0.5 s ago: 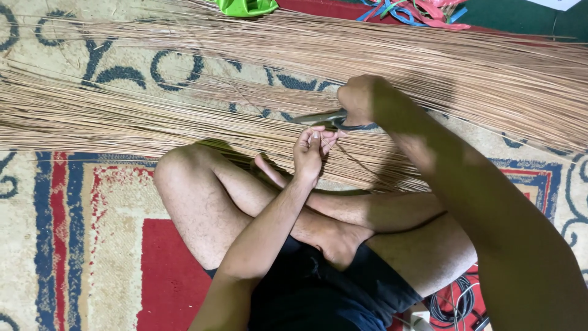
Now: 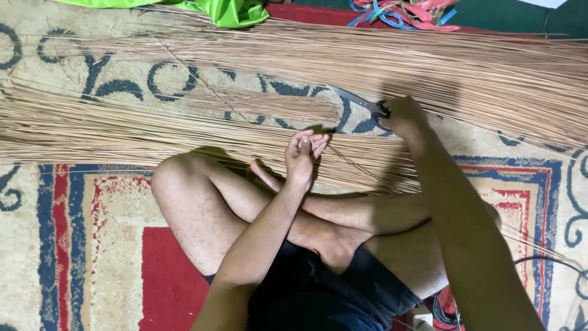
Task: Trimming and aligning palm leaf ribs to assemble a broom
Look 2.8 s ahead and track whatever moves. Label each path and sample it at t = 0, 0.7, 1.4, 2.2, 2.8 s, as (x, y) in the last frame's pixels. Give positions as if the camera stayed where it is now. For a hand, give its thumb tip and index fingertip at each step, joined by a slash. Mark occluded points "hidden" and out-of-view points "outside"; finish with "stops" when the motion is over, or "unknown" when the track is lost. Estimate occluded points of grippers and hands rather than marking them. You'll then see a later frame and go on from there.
black-handled scissors: (369, 106) (364, 117) stops
single palm leaf rib: (404, 189) (432, 191) (460, 189) (349, 148) hidden
left hand: (305, 137)/(312, 130) (267, 118)/(273, 112) (333, 149)/(336, 141) (295, 159)/(298, 151) (279, 161)/(282, 157)
right hand: (382, 121)/(385, 113) (361, 163)/(360, 171) (363, 161)/(359, 165) (374, 165)/(368, 159) (367, 164)/(365, 161)

